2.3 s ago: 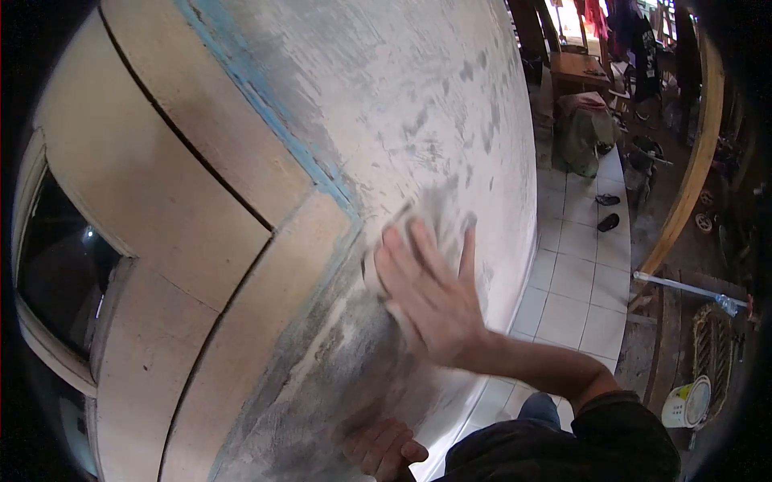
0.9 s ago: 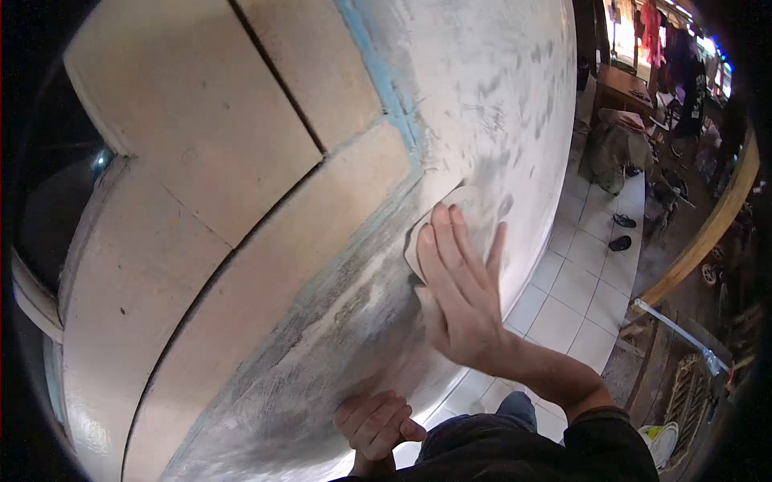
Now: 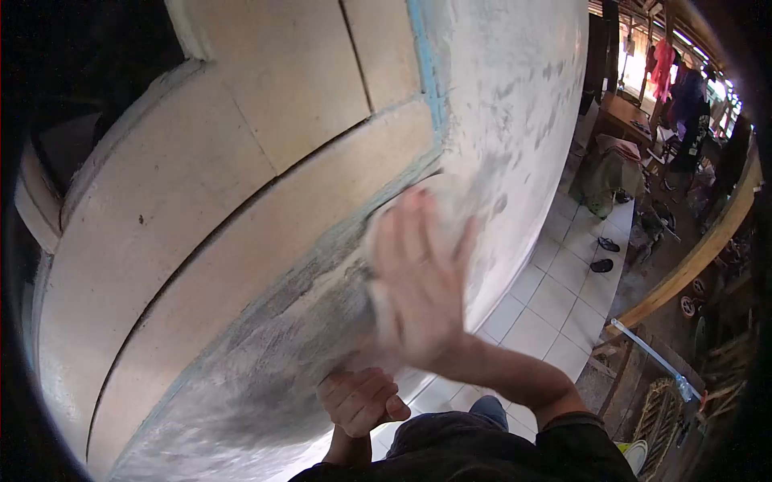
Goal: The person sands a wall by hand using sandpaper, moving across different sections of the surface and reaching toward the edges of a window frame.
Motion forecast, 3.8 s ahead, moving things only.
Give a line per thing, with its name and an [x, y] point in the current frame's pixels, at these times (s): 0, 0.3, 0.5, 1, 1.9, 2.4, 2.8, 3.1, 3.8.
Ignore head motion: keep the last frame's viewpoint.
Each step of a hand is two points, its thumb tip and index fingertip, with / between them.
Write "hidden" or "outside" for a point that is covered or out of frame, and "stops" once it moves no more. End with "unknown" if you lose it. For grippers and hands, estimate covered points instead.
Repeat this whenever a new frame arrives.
folded gray sandpaper: [404, 214] [437, 193] [336, 289] [455, 182] [452, 199] [463, 189] [467, 218] [466, 213] [483, 167]
left hand: [392, 392]/[390, 394] [389, 400]/[387, 401] [393, 397]/[387, 400] [388, 396]/[385, 400] [393, 394]/[389, 390] [392, 387]/[388, 382] [390, 389]/[384, 382] [383, 390]/[377, 382] [401, 389]/[388, 388]
right hand: [376, 285]/[376, 233] [421, 239]/[419, 193] [346, 333]/[329, 293] [427, 239]/[427, 188] [432, 238]/[448, 187] [439, 231]/[457, 177] [447, 253]/[461, 205] [442, 251]/[458, 201] [450, 217]/[468, 163]

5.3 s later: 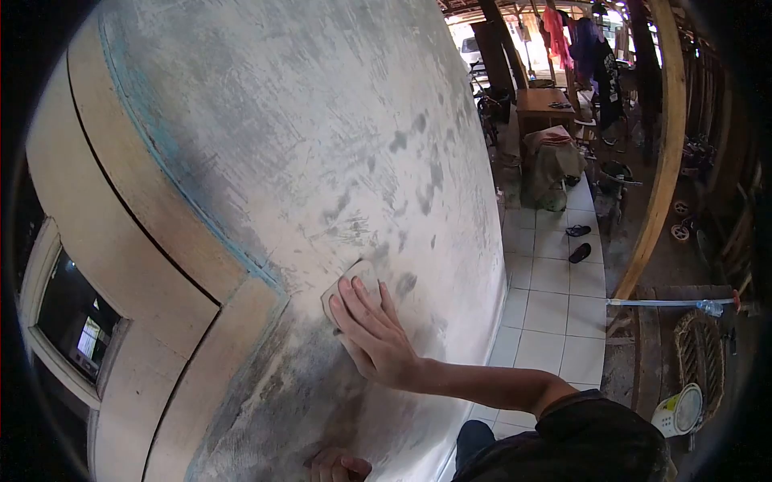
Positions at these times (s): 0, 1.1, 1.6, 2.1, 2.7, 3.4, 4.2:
folded gray sandpaper: [350, 293] hidden hidden hidden [344, 294] [337, 316] [342, 324]

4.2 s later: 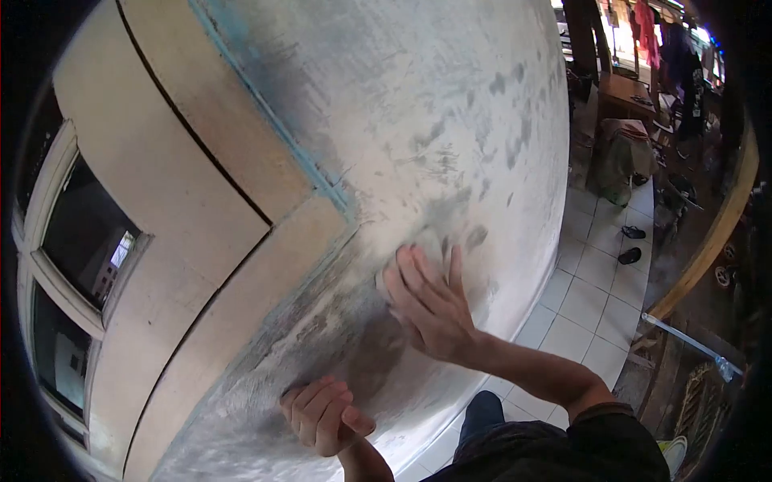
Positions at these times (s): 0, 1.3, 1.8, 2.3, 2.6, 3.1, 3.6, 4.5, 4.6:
folded gray sandpaper: [407, 266] [466, 223] [474, 232] [487, 194] [490, 189] [476, 232] [490, 212] [483, 208] [471, 231]
left hand: [344, 404]/[346, 398] [339, 419]/[339, 406] [346, 428]/[346, 406] [342, 425]/[343, 406] [343, 423]/[346, 406] [345, 424]/[347, 406] [346, 416]/[349, 400] stops
right hand: [396, 301]/[389, 263] [445, 257]/[454, 218] [465, 251]/[468, 219] [469, 228]/[476, 194] [476, 220]/[482, 188] [468, 257]/[474, 227] [475, 244]/[482, 214] [472, 237]/[477, 204] [466, 256]/[469, 221]

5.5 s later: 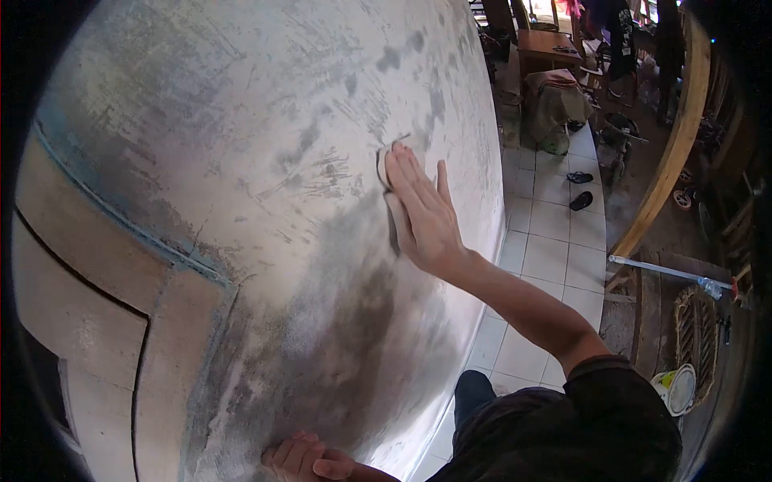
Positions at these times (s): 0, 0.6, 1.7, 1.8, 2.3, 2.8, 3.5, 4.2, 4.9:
folded gray sandpaper: [396, 161] [405, 179] [401, 176] [403, 172] [347, 215] [296, 239] [315, 246] [314, 294] [291, 309]
right hand: [391, 205]/[390, 161] [402, 202]/[403, 160] [403, 202]/[396, 165] [402, 199]/[397, 163] [351, 257]/[333, 209] [308, 295]/[283, 242] [317, 298]/[295, 251] [316, 332]/[290, 293] [297, 341]/[269, 306]

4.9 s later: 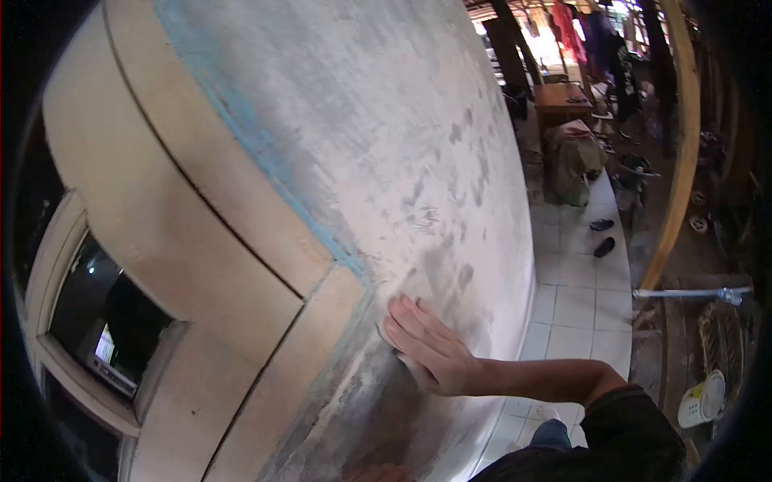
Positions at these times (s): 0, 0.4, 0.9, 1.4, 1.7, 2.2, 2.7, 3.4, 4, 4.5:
folded gray sandpaper: [404, 313] [403, 298] [406, 278] [404, 263] [402, 256] [406, 291] [418, 290] [416, 310] [420, 303] [456, 306]
right hand: [402, 343]/[390, 309] [401, 330]/[386, 297] [403, 315]/[389, 280] [403, 308]/[395, 270] [402, 300]/[393, 263] [397, 334]/[393, 293] [409, 332]/[407, 291] [406, 350]/[402, 313] [421, 335]/[417, 303] [448, 331]/[447, 305]

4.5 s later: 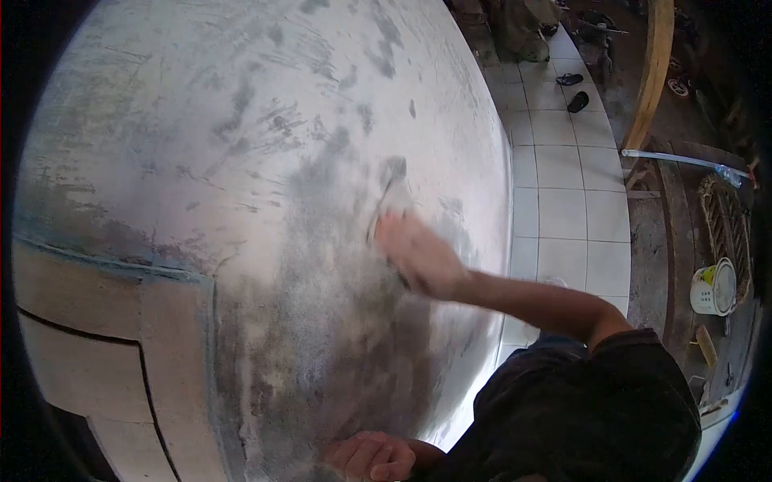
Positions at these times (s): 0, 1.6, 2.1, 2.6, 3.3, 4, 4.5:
folded gray sandpaper: [390, 219] [409, 219] hidden hidden [417, 218] [431, 195] [415, 167]
right hand: [390, 255]/[376, 224] [408, 256]/[400, 218] unknown

